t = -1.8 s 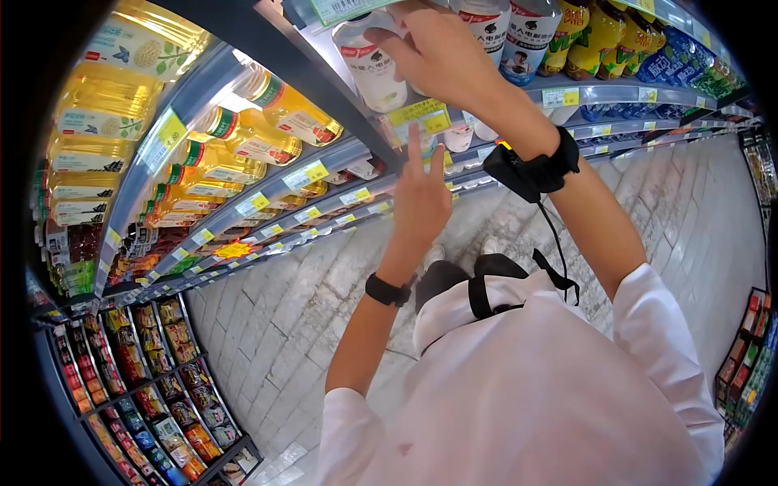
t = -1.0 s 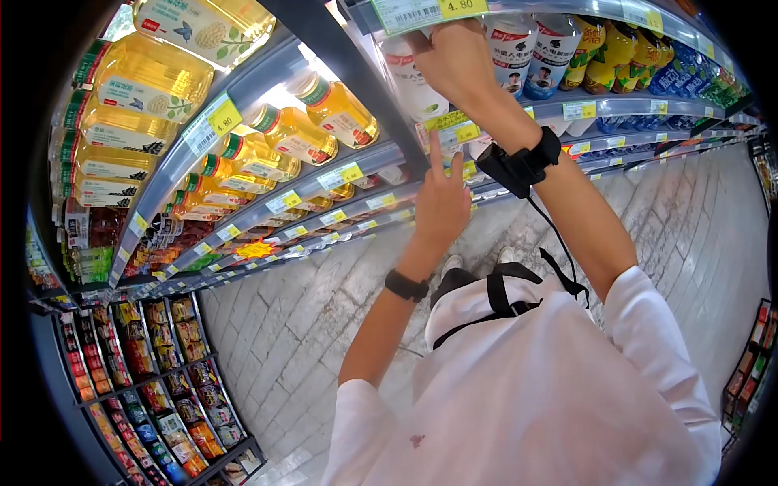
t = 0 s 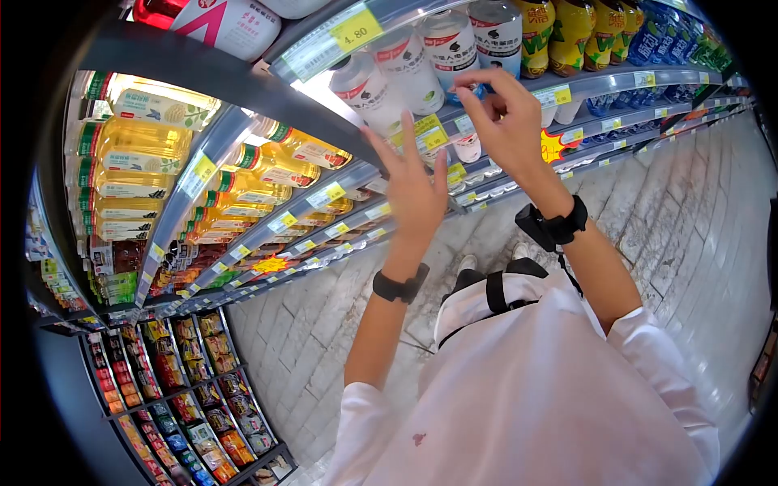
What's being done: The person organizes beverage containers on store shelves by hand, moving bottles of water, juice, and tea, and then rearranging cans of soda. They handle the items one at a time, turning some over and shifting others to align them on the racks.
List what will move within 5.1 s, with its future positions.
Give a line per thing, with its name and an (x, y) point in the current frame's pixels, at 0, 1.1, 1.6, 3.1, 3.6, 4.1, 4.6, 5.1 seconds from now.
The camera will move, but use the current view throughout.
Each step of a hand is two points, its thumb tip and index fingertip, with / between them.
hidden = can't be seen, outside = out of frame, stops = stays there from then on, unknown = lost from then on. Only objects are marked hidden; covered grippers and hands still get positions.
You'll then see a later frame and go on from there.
white drink bottle with lime label: (368, 95) (362, 83) (364, 80) (371, 79) (368, 82) (365, 83) (377, 88) (365, 93)
left hand: (440, 150)/(403, 108) (375, 85)/(329, 62) (392, 93)/(337, 58) (402, 71)/(345, 49) (392, 75)/(341, 48) (382, 76)/(341, 46) (404, 86)/(366, 38) (446, 155)/(434, 115)
right hand: (461, 94)/(459, 74) (403, 174)/(396, 117) (411, 171)/(395, 111) (405, 166)/(393, 110) (391, 154)/(384, 129) (387, 154)/(378, 125) (422, 155)/(404, 133) (490, 161)/(486, 137)

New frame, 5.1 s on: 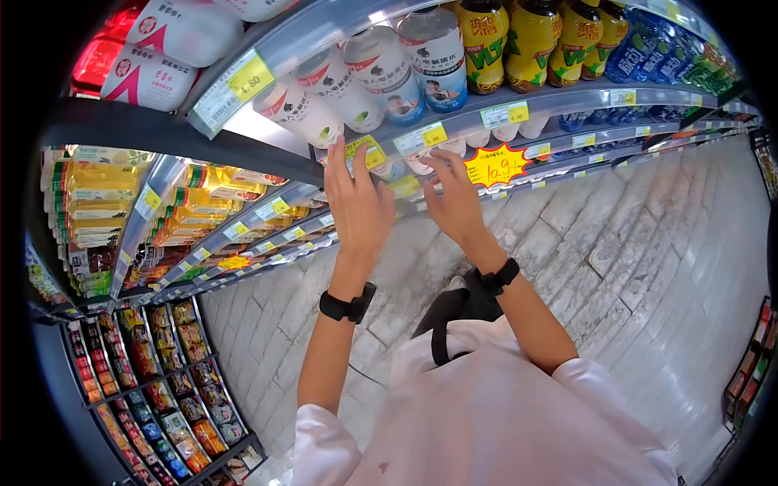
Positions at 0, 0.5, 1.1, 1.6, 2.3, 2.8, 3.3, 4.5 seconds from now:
left hand: (377, 179)/(363, 140) (377, 183)/(358, 140) (375, 174)/(366, 138) (354, 150)/(357, 138) (355, 145)/(357, 139) (366, 147)/(367, 132) (449, 172)/(453, 131) (530, 149)/(530, 105)
right hand: (428, 184)/(423, 159) (487, 251)/(486, 233) (517, 256)/(517, 242) (509, 250)/(506, 239) (504, 246)/(501, 236) (506, 244)/(502, 237) (534, 224)/(530, 216) (612, 173)/(610, 169)

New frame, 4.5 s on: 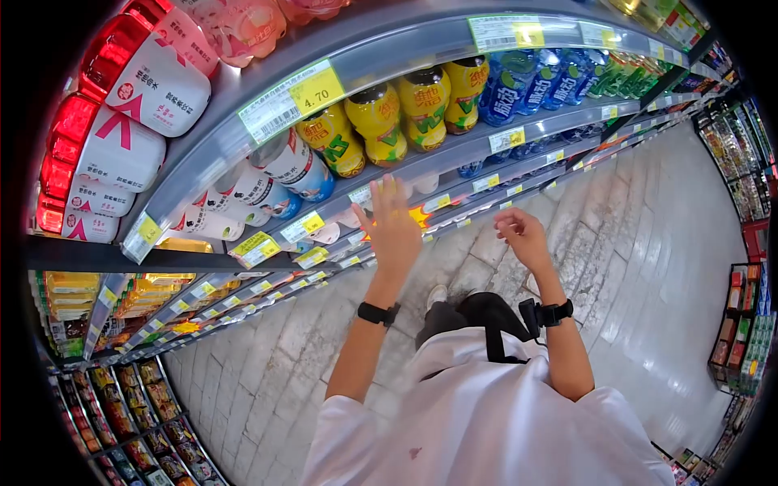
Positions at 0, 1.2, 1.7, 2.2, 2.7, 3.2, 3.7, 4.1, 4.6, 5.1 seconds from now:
yellow lemon tea bottle: (332, 140) (336, 142) (337, 142) (345, 149) (339, 144) (332, 139) (332, 139) (332, 139) hidden hidden
yellow lemon tea bottle: (466, 95) (466, 95) (466, 95) (460, 109) (462, 105) (463, 98) (459, 97) (486, 88) hidden hidden
left hand: (408, 216)/(398, 176) (308, 111)/(294, 99) (305, 115)/(302, 92) (350, 101)/(334, 84) (374, 115)/(359, 74) (432, 129)/(447, 71) (442, 138)/(442, 75) (515, 149)/(513, 99) (578, 70)/(589, 29) (622, 162)/(629, 153)
right hand: (497, 222)/(495, 217) (369, 86)/(364, 64) (375, 106)/(367, 79) (416, 69)/(418, 52) (440, 62)/(448, 43) (473, 48)/(475, 32) (485, 64)/(474, 44) (505, 67)/(498, 47) (604, 117)/(609, 124) (665, 140)/(665, 148)

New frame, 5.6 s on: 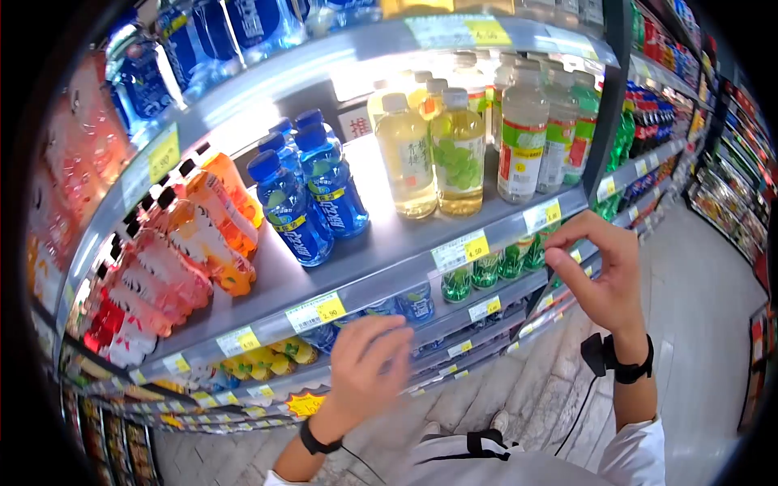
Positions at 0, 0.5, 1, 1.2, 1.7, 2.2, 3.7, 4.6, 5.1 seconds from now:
tea bottle with green grape label: (381, 115) (381, 115) (381, 115) (381, 115) (381, 115) (381, 115) (381, 115) (387, 150) (394, 146)
left hand: (399, 341)/(405, 330) (404, 126)/(381, 115) (400, 107)/(383, 98) (409, 104)/(400, 95) (414, 104)/(391, 102) (418, 114)/(392, 103) (419, 275)/(419, 249) (415, 276)/(417, 250) (412, 276)/(415, 253)
right hand: (551, 255)/(556, 245) (563, 150)/(551, 121) (462, 104)/(445, 81) (448, 100)/(439, 81) (444, 95)/(446, 76) (446, 97)/(448, 84) (393, 92)/(365, 81) (365, 98)/(382, 87) (387, 102)/(382, 92)

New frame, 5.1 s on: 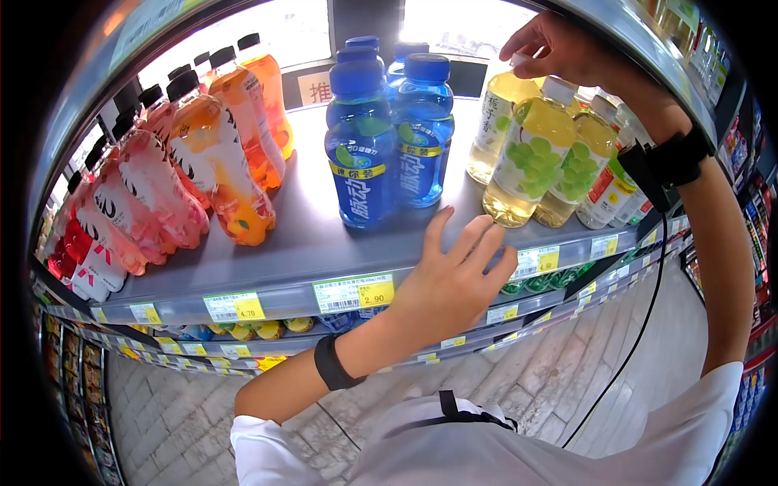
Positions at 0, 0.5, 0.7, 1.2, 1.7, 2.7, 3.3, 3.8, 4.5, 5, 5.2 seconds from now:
tea bottle with green grape label: (498, 122) (501, 95) stops
cloudy bottle with green and red label: (610, 186) (610, 186) (610, 186) (610, 186) (610, 186) (595, 149) (592, 137) (622, 144) stops
cloudy bottle with green and red label: (655, 177) (655, 177) (655, 177) (655, 177) (655, 177) (655, 177) (655, 177) (651, 182) (623, 164) stops
left hand: (485, 277)/(500, 254) (488, 281)/(502, 256) (496, 282)/(514, 258) (609, 278)/(630, 247) (612, 257)/(628, 219) (606, 247)/(610, 198) (605, 255)/(600, 204) (605, 253)/(601, 202) (607, 255)/(632, 208) (607, 253)/(624, 205) (608, 253)/(625, 206)
right hand: (512, 73)/(502, 58) (497, 18)/(506, 20) (534, 52)/(531, 36) (675, 269)/(685, 231) (649, 243)/(653, 231) (612, 93)/(610, 79) (595, 70)/(591, 48) (666, 145)/(668, 120) (631, 129)/(632, 103) (675, 159)/(678, 137) (677, 155)/(675, 132)

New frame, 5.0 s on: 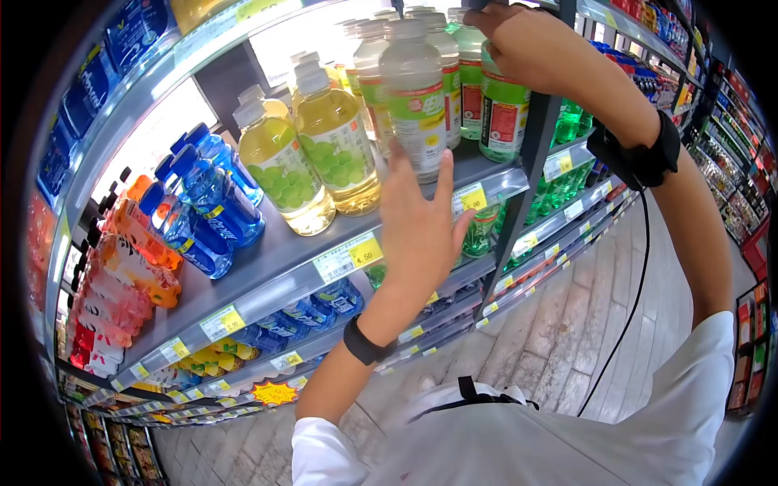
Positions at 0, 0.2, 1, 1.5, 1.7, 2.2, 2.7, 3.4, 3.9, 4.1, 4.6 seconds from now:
pale green bottle with green and red label: (504, 100) (504, 100) (475, 99) (482, 97) (479, 102) (487, 97) (480, 68) stops
left hand: (464, 210)/(448, 149) (466, 210)/(450, 150) (471, 218)/(459, 167) (517, 209)/(499, 157) (517, 208)/(496, 157) (505, 210)/(499, 156) (564, 194)/(572, 161) (597, 119)/(608, 111) (592, 115)/(608, 97) (594, 109)/(610, 92) (592, 102)/(602, 88)
right hand: (492, 55)/(487, 25) (500, 48)/(486, 22) (480, 49)/(457, 36) (474, 58)/(455, 30) (477, 60)/(458, 34) (485, 59)/(469, 25) unknown

